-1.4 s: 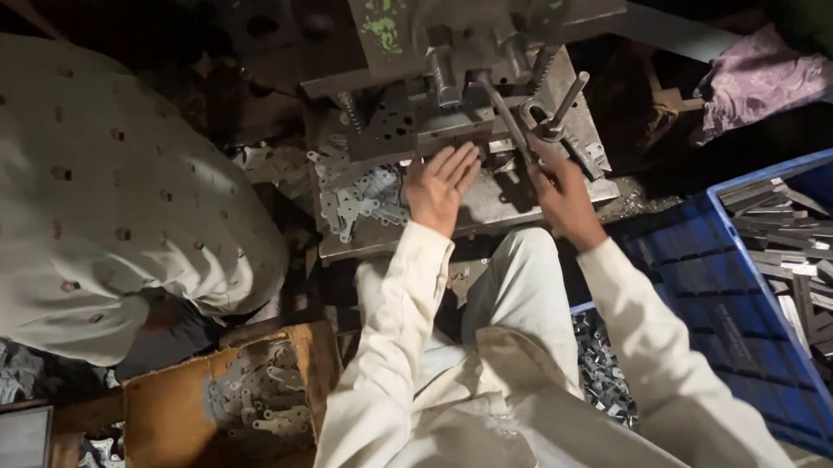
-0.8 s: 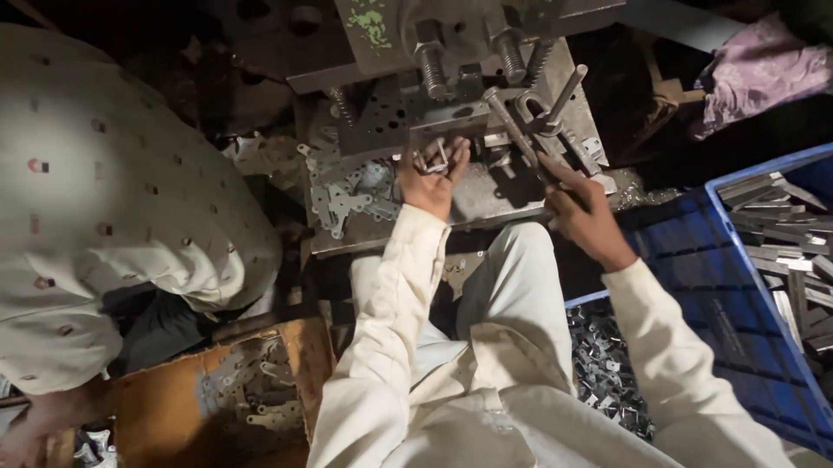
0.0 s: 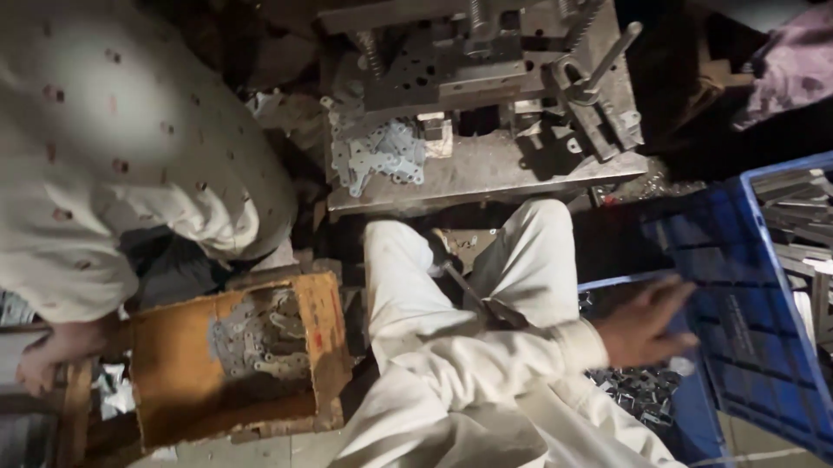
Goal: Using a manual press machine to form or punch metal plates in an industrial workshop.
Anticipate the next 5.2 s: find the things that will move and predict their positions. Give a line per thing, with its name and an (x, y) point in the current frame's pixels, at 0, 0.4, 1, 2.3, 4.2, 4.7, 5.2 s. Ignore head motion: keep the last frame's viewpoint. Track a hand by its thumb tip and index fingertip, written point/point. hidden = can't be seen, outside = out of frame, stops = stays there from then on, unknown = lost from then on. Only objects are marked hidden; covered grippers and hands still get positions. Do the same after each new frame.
long metal rod tool: (469, 291) (490, 270) (484, 270) (482, 268) hidden hidden hidden
left hand: (689, 339)/(686, 281) (417, 197)/(414, 186) (337, 158)/(331, 159) (467, 85)/(473, 67) (437, 278)/(387, 248) unknown
right hand: (512, 311)/(513, 290) (500, 301)/(498, 279) (490, 295)/(490, 276) (489, 293)/(494, 276) unknown

